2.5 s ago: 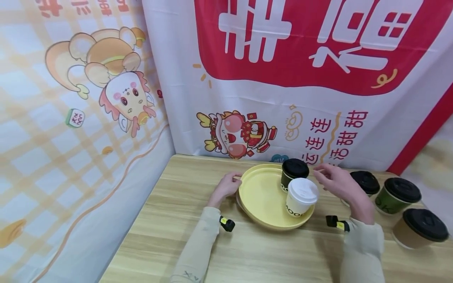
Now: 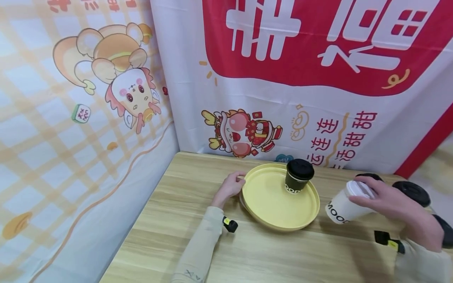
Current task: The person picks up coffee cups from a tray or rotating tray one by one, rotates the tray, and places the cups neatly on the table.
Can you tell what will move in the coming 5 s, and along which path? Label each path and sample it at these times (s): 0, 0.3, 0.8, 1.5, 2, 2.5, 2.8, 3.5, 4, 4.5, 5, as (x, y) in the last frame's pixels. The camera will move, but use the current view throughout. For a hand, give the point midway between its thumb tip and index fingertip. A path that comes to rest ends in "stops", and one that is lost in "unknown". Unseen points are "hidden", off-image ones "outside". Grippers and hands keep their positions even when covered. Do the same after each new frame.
white coffee cup with white lid: (348, 203) (363, 206) (379, 216) (385, 222) (385, 224) (383, 225) (390, 223) stops
left hand: (242, 177) (242, 178) (242, 178) (242, 177) (242, 177) (242, 177) (242, 177) (243, 177) (243, 177) (242, 176) (254, 181)
right hand: (348, 187) (366, 189) (380, 199) (379, 205) (376, 208) (376, 202) (359, 183) (325, 181) (311, 186) stops

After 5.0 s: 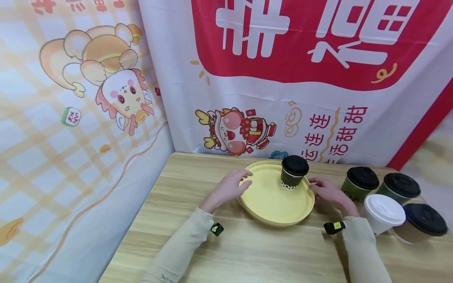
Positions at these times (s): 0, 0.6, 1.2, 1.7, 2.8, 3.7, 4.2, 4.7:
left hand: (249, 178) (261, 213) (258, 219) (250, 213) (268, 221) (259, 219) (250, 216) (246, 214)

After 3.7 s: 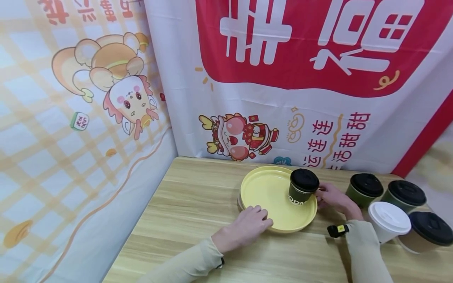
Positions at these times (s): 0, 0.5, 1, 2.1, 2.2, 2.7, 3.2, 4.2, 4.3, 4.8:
small dark green cup with black lid: (302, 186) (302, 186) (302, 186) (302, 186) (302, 186) (302, 186) (302, 186) (302, 186) (302, 186) (303, 197)
left hand: (261, 224) (252, 221) (249, 218) (251, 194) (247, 188) (239, 177) (239, 178) (241, 182) stops
right hand: (307, 190) (309, 193) (310, 194) (309, 194) (309, 194) (309, 194) (310, 194) (315, 177) (313, 175) (298, 177)

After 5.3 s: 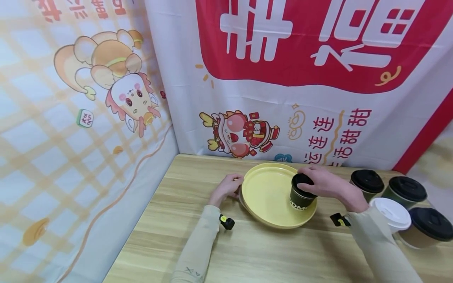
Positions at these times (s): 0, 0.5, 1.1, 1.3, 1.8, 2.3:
small dark green cup with black lid: (303, 192) (302, 192) (315, 179) (325, 178) (338, 191) (340, 199)
right hand: (295, 178) (291, 179) (309, 168) (319, 166) (328, 177) (331, 185)

